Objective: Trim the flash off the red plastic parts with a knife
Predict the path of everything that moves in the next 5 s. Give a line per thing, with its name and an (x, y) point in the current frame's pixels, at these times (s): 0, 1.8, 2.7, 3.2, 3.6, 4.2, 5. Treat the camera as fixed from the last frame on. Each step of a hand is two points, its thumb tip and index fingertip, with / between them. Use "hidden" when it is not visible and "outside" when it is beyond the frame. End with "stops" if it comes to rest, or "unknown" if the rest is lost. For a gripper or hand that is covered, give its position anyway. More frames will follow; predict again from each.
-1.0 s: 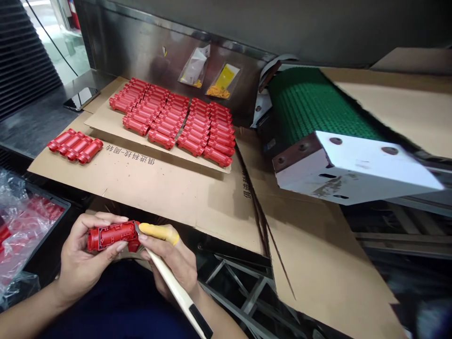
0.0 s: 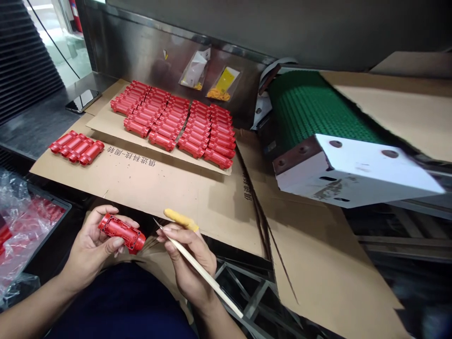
red plastic part: (121, 106) (121, 106) (108, 98) (139, 226) (140, 229) (124, 227) (126, 238)
right hand: (167, 242)/(163, 234) (185, 221)/(182, 214) (188, 229)/(179, 233) (150, 228)/(154, 233) (157, 229)/(157, 244) (150, 271)/(143, 256) (131, 285)/(122, 269)

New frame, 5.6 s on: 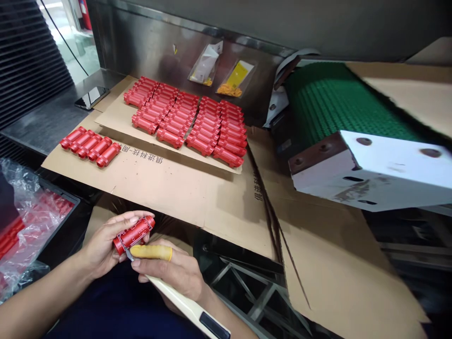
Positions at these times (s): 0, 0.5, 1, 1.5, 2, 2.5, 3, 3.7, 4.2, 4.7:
red plastic part: (134, 234) (135, 232) (127, 221) (126, 223) (126, 223) (126, 223) (132, 226) stops
left hand: (143, 217)/(150, 215) (141, 216)/(149, 213) (124, 220)/(116, 212) (124, 223)/(117, 214) (123, 222)/(116, 213) (123, 218)/(115, 210) (128, 224)/(121, 212) (132, 224)/(126, 217) (137, 231)/(132, 225) (137, 231)/(131, 227)
right hand: (138, 277)/(128, 266) (134, 283)/(121, 268) (152, 253)/(149, 241) (152, 252)/(148, 242) (154, 253)/(148, 245) (150, 255)/(144, 248) (158, 239)/(156, 235) (158, 240)/(154, 230) (146, 245)/(139, 236) (148, 246)/(143, 238)

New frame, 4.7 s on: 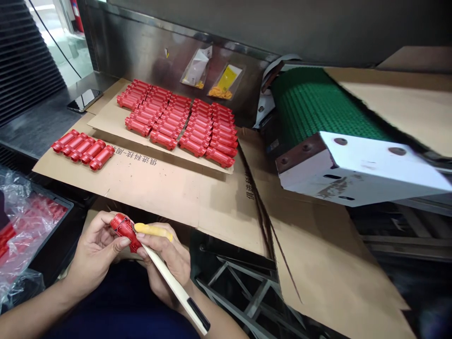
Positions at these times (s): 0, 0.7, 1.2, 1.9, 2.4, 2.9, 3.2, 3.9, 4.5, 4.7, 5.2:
red plastic part: (126, 231) (124, 228) (126, 230) (129, 243) (118, 225) (116, 226) (119, 226) (117, 233) (121, 231) (124, 230) (112, 183)
left hand: (131, 234)/(125, 229) (122, 224)/(117, 218) (123, 225)/(118, 219) (126, 223)/(138, 214) (126, 227)/(121, 213) (127, 229)/(119, 215) (128, 229)/(121, 218) (130, 238)/(117, 227) (127, 233)/(123, 220) (129, 234)/(124, 219) (119, 185)/(114, 170)
right hand: (142, 248)/(137, 240) (151, 256)/(145, 246) (152, 258)/(144, 253) (151, 224)/(149, 227) (155, 249)/(148, 234) (152, 250)/(142, 239) (150, 249)/(142, 241) (149, 249)/(142, 238) (175, 225)/(171, 217) (164, 237)/(162, 228) (165, 237)/(162, 230)

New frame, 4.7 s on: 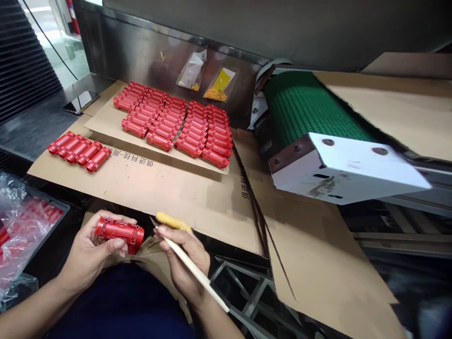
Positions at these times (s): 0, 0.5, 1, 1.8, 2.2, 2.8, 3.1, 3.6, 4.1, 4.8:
red plastic part: (120, 232) (109, 184) (108, 175) (105, 161) stops
red plastic part: (134, 128) (134, 128) (134, 128) (141, 227) (141, 228) (128, 227) (129, 226) (126, 227) (123, 223) (127, 235)
left hand: (125, 236)/(120, 220) (116, 187)/(110, 171) (125, 144)/(120, 141) (134, 228)/(131, 230) (131, 233)/(126, 225) (125, 216)/(124, 208) (127, 217)/(126, 207) (125, 216)/(126, 207) (121, 217)/(116, 204) (132, 220)/(145, 216)
right hand: (161, 238)/(158, 229) (162, 238)/(158, 231) (168, 239)/(164, 233) (159, 231)/(158, 236) (158, 235)/(157, 245) (152, 268)/(143, 253) (146, 266)/(138, 256) (145, 266)/(139, 255) (144, 260)/(136, 253) (130, 276)/(121, 263)

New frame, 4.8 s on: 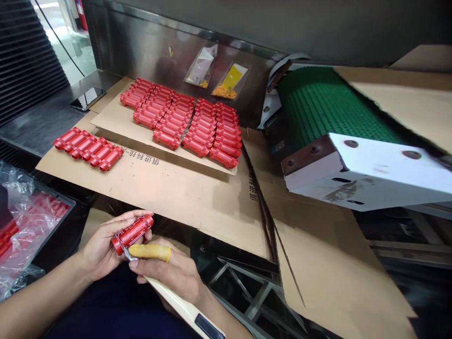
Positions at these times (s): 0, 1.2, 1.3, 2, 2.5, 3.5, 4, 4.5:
red plastic part: (132, 234) (133, 226) (129, 218) (122, 221) (122, 222) (128, 226) stops
left hand: (137, 218)/(150, 214) (136, 213)/(143, 208) (128, 210)/(123, 199) (125, 222)/(113, 211) (122, 224)/(111, 215) (126, 221)/(123, 208) (126, 223)/(121, 210) (124, 220)/(119, 205)
right hand: (135, 274)/(126, 262) (125, 304)/(120, 289) unknown

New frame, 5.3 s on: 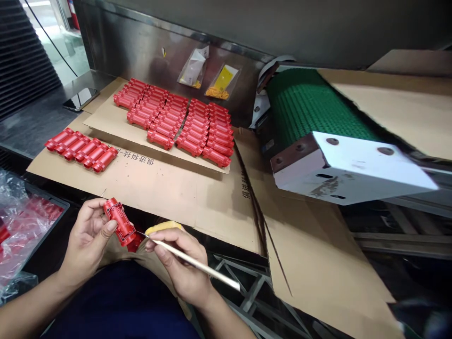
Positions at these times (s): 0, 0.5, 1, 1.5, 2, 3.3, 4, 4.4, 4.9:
red plastic part: (120, 221) (120, 221) (119, 221) (120, 221) (121, 221) (119, 222) (125, 230) stops
left hand: (117, 219)/(110, 205) (117, 217)/(111, 204) (116, 216)/(111, 204) (116, 218)/(111, 205) (117, 217)/(113, 205) (117, 219)/(110, 209) (130, 233)/(123, 230) stops
right hand: (154, 244)/(148, 239) (148, 250)/(143, 243) (148, 249)/(143, 241) (147, 250)/(144, 242) (152, 242)/(148, 234) (146, 254)/(139, 243) (140, 247)/(134, 235) (144, 247)/(135, 236) (143, 249)/(135, 239)

